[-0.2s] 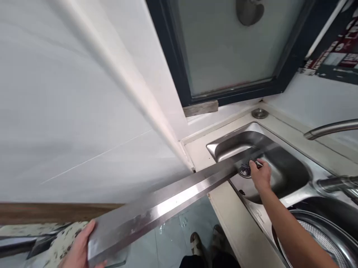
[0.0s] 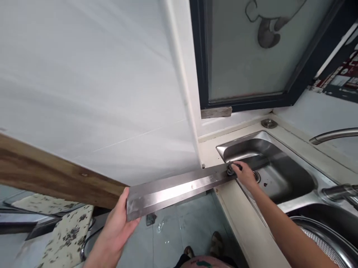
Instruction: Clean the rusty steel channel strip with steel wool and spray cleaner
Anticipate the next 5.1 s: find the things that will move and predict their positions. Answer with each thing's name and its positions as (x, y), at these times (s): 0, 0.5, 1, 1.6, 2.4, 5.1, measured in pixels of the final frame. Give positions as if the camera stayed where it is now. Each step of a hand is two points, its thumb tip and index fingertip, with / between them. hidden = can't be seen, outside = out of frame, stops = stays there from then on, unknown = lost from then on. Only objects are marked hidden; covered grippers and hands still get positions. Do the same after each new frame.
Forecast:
long steel channel strip: (196, 184) (192, 193) (200, 190) (190, 190) (202, 184) (199, 185)
steel wool scrubber: (233, 169) (167, 200) (180, 197) (194, 188) (251, 191) (219, 215)
left hand: (133, 191)/(137, 191) (125, 200)/(145, 193) (129, 199)/(144, 193) (129, 197)/(140, 193) (126, 201)/(140, 195) (224, 220)/(222, 210)
right hand: (234, 165)/(235, 163) (171, 203)/(167, 195) (182, 197)/(180, 191) (195, 189)/(192, 184) (263, 192)/(252, 187) outside

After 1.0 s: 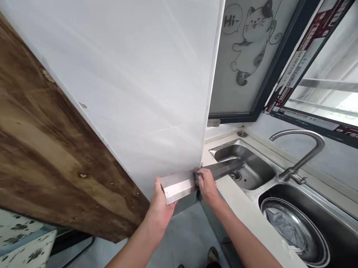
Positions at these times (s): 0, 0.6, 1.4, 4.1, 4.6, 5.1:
long steel channel strip: (211, 173) (200, 178) (202, 176) (200, 182) stops
steel wool scrubber: (198, 178) (205, 174) (244, 172) (228, 187) (225, 173) (221, 172)
white spray bottle: hidden hidden hidden (354, 253) (276, 184) (262, 175)
left hand: (160, 178)/(170, 175) (159, 177)/(164, 177) (153, 184)/(161, 182) (233, 188)/(228, 185) (233, 174)/(227, 173) (228, 171)/(221, 171)
right hand: (200, 177)/(197, 174) (206, 174)/(203, 171) (251, 170)/(244, 170) (344, 233)/(340, 207) (253, 172)/(242, 166) (239, 170)/(227, 162)

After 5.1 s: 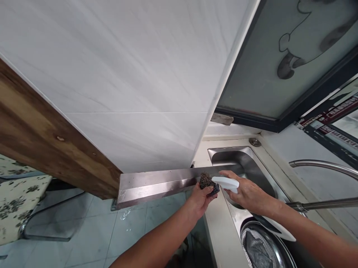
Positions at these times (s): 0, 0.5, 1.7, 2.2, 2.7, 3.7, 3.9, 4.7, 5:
steel wool scrubber: (207, 183) (207, 183) (207, 185) (204, 184) (198, 190) (184, 199) stops
white spray bottle: (257, 212) (251, 205) (251, 204) (247, 205) (234, 204) (187, 194) (182, 195) (179, 200) (173, 202)
left hand: (215, 187)/(208, 182) (214, 186)/(207, 182) (213, 190)/(206, 184) (212, 187)/(207, 183) (205, 191)/(201, 185) (187, 206)/(180, 192) stops
right hand: (229, 191)/(218, 175) (224, 187)/(213, 169) (224, 186)/(215, 169) (220, 187)/(211, 171) (208, 188)/(197, 167) (156, 184)/(144, 163) (149, 184)/(138, 161) (143, 193)/(133, 168) (137, 196)/(127, 169)

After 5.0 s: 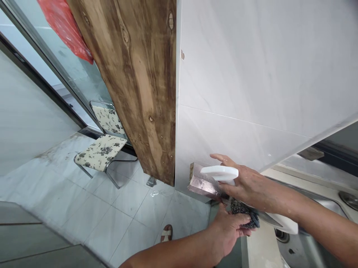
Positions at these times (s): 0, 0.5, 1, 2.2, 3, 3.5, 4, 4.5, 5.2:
steel wool scrubber: (243, 212) (244, 214) (256, 209) (251, 208) (260, 220) (279, 238) (274, 234) (272, 227) (271, 226)
white spray bottle: (263, 208) (266, 217) (317, 234) outside outside outside outside outside outside
left hand: (251, 219)/(236, 202) (254, 217)/(242, 204) (268, 218)/(248, 198) (262, 217)/(246, 204) (271, 232)/(256, 221) (293, 252)/(274, 237) (290, 251)/(273, 236) (282, 240)/(272, 228) (283, 240)/(273, 226)
right hand: (222, 184)/(210, 157) (221, 191)/(210, 168) (262, 194)/(245, 165) (310, 206)/(294, 175) (326, 219)/(319, 196) outside/(353, 221) (307, 238)/(306, 212) (356, 252)/outside (336, 241)/(339, 231)

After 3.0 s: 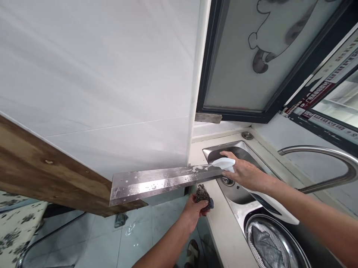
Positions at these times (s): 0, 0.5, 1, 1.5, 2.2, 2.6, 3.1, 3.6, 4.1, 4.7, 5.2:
steel wool scrubber: (202, 197) (219, 199) (216, 198) (214, 193) (215, 192) (216, 191) (216, 191) (216, 191) (215, 190) (214, 192) (206, 204)
white spray bottle: (260, 194) (274, 211) (247, 209) (274, 209) (265, 206) (276, 200) (283, 199) (284, 199) (283, 207) (268, 213) (257, 206)
left hand: (209, 202)/(202, 198) (226, 204)/(217, 200) (227, 203)/(218, 199) (222, 198)/(215, 193) (223, 196)/(217, 189) (222, 195)/(217, 189) (221, 195)/(216, 190) (221, 195)/(216, 189) (222, 194)/(215, 190) (223, 197)/(216, 193) (214, 212)/(205, 202)
right hand: (224, 171)/(219, 155) (243, 185)/(236, 161) (225, 190)/(221, 170) (248, 176)/(251, 164) (241, 176)/(241, 167) (258, 171)/(262, 160) (267, 168)/(275, 159) (271, 166)/(283, 162) (270, 172)/(280, 168) (249, 180)/(254, 173) (244, 200)/(248, 178)

